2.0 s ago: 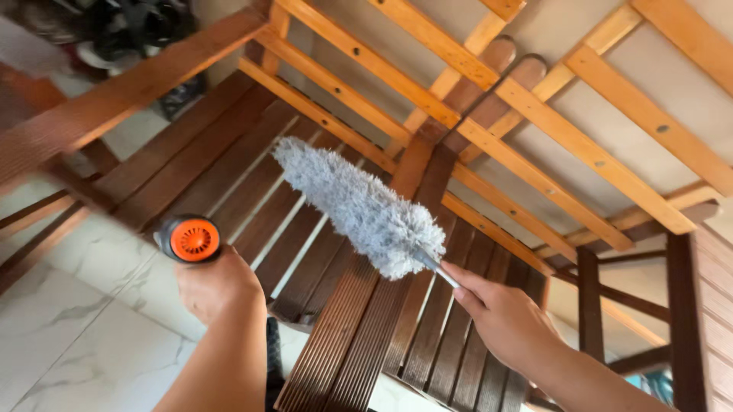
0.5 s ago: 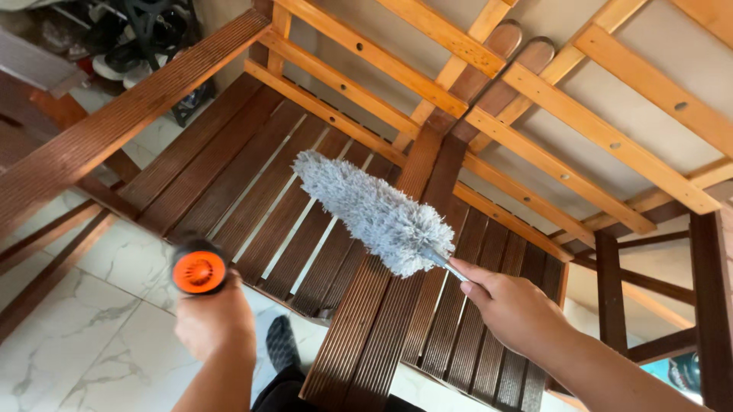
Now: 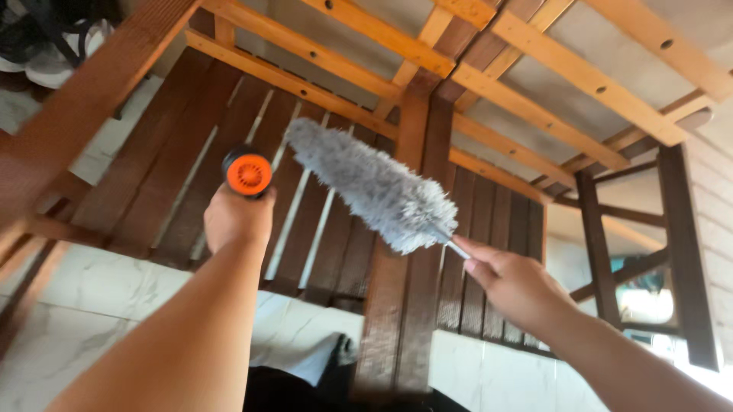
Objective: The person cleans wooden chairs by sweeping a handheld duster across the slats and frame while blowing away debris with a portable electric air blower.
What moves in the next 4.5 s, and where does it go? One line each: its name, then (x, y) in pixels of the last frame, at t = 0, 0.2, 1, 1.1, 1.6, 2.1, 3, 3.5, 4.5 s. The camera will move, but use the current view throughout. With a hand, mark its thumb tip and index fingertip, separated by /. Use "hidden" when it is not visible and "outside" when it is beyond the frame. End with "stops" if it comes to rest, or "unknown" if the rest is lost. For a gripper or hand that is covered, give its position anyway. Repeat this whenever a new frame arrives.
gray fluffy duster: (378, 190) (384, 181) (364, 198) (349, 202) (321, 197) (313, 202) (307, 197) (301, 206) (301, 206)
black and orange air blower: (247, 174) (251, 203) (219, 174) (214, 165) (259, 132) (263, 111) (267, 106) (244, 127) (228, 151)
left hand: (273, 189)/(247, 189) (256, 224)/(237, 214) (208, 178)/(206, 172) (200, 167)/(199, 163) (230, 138)/(242, 132) (242, 124)/(252, 112) (245, 114)/(248, 106) (215, 132)/(233, 120) (200, 147)/(214, 143)
right hand: (471, 269)/(462, 246) (454, 268)/(451, 243) (393, 299)/(400, 267) (367, 309)/(375, 278) (289, 302)/(316, 280) (293, 301)/(319, 294) (286, 292)/(307, 288) (282, 306)/(302, 301) (280, 304)/(299, 300)

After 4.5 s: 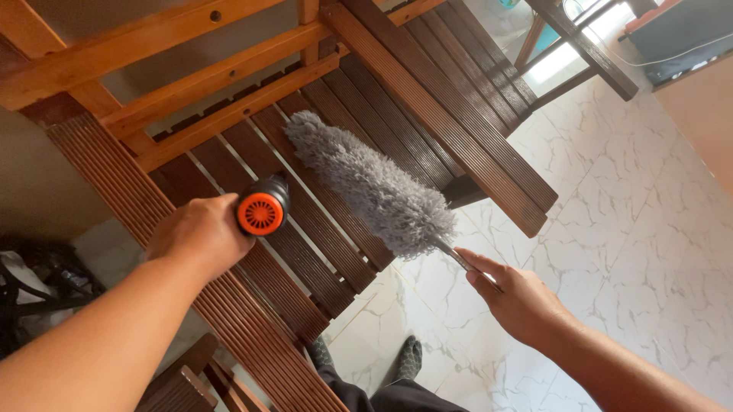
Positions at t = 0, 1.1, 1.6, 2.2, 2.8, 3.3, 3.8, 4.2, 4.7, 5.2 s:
gray fluffy duster: (376, 192) (382, 190) (387, 187) (388, 190) (404, 171) (403, 192) (405, 201) (411, 200) (410, 194) (409, 194)
black and orange air blower: (262, 211) (239, 172) (308, 257) (298, 225) (241, 147) (305, 235) (319, 277) (249, 183) (310, 256) (225, 124)
left hand: (247, 235)/(240, 217) (235, 204)/(216, 177) (281, 277)/(282, 254) (276, 250)/(276, 230) (239, 179)/(230, 149) (282, 254)/(282, 234) (292, 288)/(293, 274) (240, 208)/(233, 187) (285, 277)/(283, 259) (224, 158)/(208, 128)
right hand: (465, 272)/(457, 254) (468, 270)/(459, 250) (469, 270)/(463, 255) (473, 274)/(462, 253) (478, 272)/(477, 253) (478, 288)/(477, 270) (479, 299)/(474, 279) (490, 304)/(486, 283) (480, 294)/(481, 277) (478, 294)/(480, 276)

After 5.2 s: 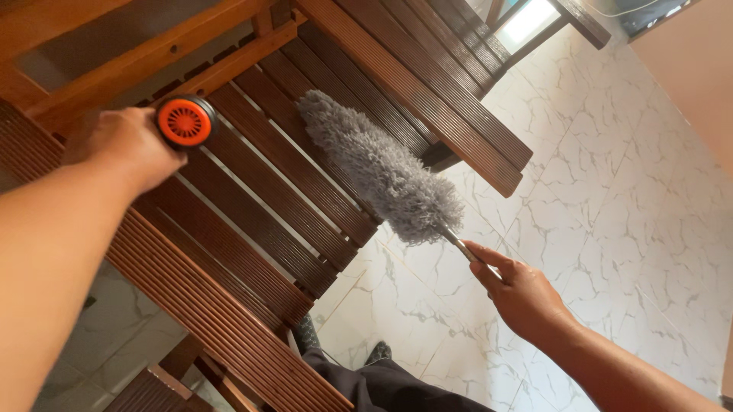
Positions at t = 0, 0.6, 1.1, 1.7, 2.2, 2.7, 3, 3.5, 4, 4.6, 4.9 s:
gray fluffy duster: (387, 174) (375, 177) (378, 183) (374, 178) (401, 158) (276, 234) (292, 210) (318, 252) (392, 243) (328, 249) (325, 222)
black and orange air blower: (186, 121) (307, 244) (275, 227) (241, 204) (176, 142) (121, 341) (139, 366) (178, 396) outside (176, 411) (181, 306)
left hand: (189, 157)/(168, 127) (277, 263)/(279, 244) (244, 247)/(248, 228) (215, 237)/(211, 217) (167, 190)/(148, 160) (153, 390)/(111, 334) outside/(108, 349) outside/(161, 393) outside outside (215, 356)/(174, 333)
right hand: (466, 265)/(466, 247) (456, 265)/(451, 247) (462, 268)/(455, 251) (457, 265)/(452, 248) (444, 248)/(439, 225) (367, 269)/(349, 243) (366, 256)/(351, 227) (415, 292)/(402, 263) (444, 302)/(438, 271) (431, 306)/(414, 279) (413, 298)/(398, 268)

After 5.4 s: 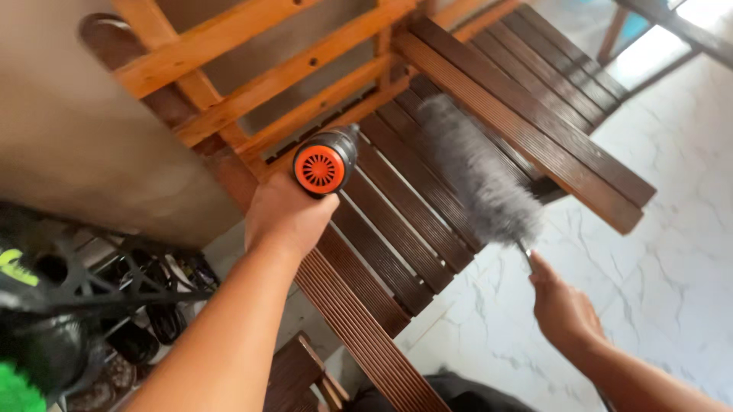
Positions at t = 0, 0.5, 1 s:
gray fluffy duster: (483, 179) (541, 178) (541, 167)
black and orange air blower: (323, 164) (384, 149) (393, 139)
left hand: (335, 194)/(315, 193) (376, 162)/(370, 157) (390, 151)/(384, 144)
right hand: (538, 282)/(534, 255) (596, 260)/(595, 229) (631, 271)/(621, 229)

